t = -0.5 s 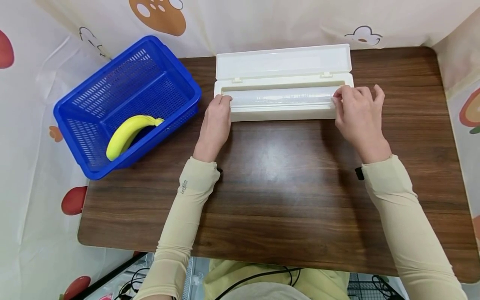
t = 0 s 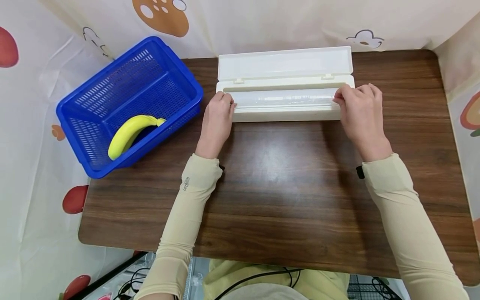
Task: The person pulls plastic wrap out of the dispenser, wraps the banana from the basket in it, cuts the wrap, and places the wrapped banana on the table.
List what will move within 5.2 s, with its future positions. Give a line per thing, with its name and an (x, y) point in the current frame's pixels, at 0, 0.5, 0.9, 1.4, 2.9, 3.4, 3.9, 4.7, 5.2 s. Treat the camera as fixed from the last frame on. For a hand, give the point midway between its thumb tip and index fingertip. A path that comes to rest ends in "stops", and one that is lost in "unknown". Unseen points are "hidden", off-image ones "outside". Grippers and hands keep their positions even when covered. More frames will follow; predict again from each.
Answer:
clear plastic wrap sheet: (285, 101) (285, 100) (286, 100) (286, 99) (288, 95) (288, 94) (290, 92) (291, 88) (292, 86)
left hand: (234, 103) (231, 98) (229, 96) (228, 93) (223, 87) (222, 84) (220, 80) (217, 73) (214, 67)
right hand: (340, 94) (343, 90) (346, 88) (350, 87) (364, 79) (370, 74) (372, 70) (383, 63) (393, 56)

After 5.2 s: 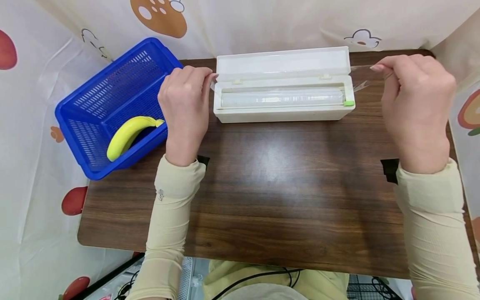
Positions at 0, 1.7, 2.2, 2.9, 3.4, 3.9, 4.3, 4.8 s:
clear plastic wrap sheet: (289, 86) (296, 77) (298, 76) (285, 157) (279, 161) stops
left hand: (211, 67) (193, 50) (184, 56) (219, 200) (227, 204) (228, 199) (230, 175) (217, 104)

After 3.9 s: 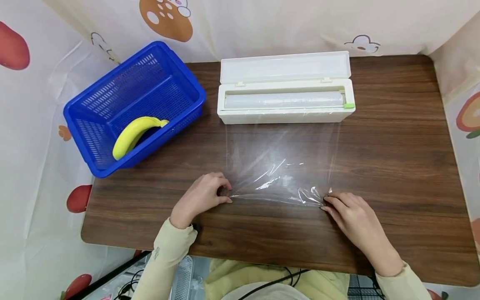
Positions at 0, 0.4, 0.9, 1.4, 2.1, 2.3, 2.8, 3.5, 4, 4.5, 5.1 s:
white plastic wrap dispenser: (286, 94) (286, 94) (286, 94) (286, 94) (287, 93) (287, 90) (288, 83) stops
clear plastic wrap sheet: (281, 161) (281, 161) (281, 147) stops
left hand: (230, 198) (232, 175) (222, 105) (221, 104) (223, 100) (224, 97) (226, 90) (225, 87) (207, 82) (174, 79) (135, 82)
right hand: (326, 204) (325, 204) (346, 152) (356, 102) (352, 102) (352, 99) (352, 91) (356, 96) (337, 140) (324, 160) (321, 168)

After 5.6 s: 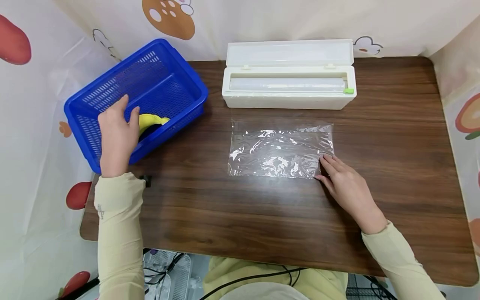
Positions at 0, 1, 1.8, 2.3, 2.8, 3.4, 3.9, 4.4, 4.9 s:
yellow banana bunch: (145, 122) (139, 123) (139, 123) (135, 117) (120, 100) (125, 86) (164, 84) (210, 87) (260, 97)
left hand: (129, 97) (130, 127) (129, 135) (120, 130) (101, 111) (108, 102) (144, 97) (190, 100) (240, 108)

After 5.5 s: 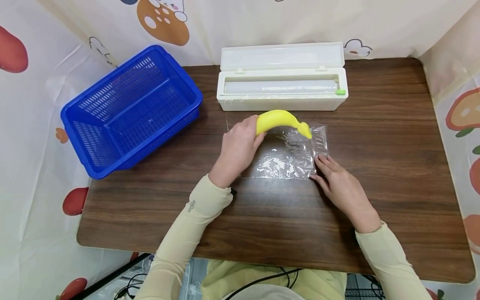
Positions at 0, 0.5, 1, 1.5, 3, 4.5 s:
yellow banana bunch: (276, 118) (281, 129) (280, 133) stops
left hand: (262, 126) (271, 134) (273, 135) (276, 139) (235, 167) (267, 151)
right hand: (316, 168) (316, 168) (316, 168) (316, 169) (323, 161) (313, 142)

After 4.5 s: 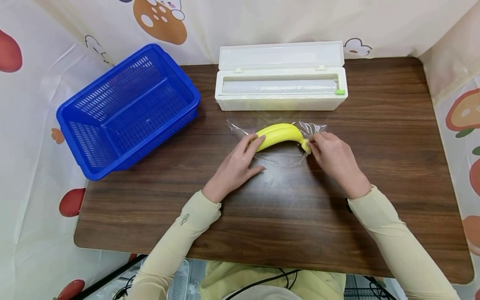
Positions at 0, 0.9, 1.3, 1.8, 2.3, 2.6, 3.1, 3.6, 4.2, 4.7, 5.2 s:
clear plastic wrap sheet: (277, 141) (279, 134) (279, 130) (277, 124) (274, 118) (274, 117) (272, 117) (274, 117) stops
yellow banana bunch: (277, 134) (279, 134) (278, 132) (276, 123) (274, 119) stops
left hand: (265, 151) (262, 145) (260, 135) (257, 113) (255, 104) (252, 101) (241, 100) (254, 112) (254, 107) (252, 106) (251, 100)
right hand: (313, 142) (307, 145) (307, 142) (305, 127) (304, 115) (304, 114) (308, 113) (306, 110) (304, 111) (304, 112) (316, 102)

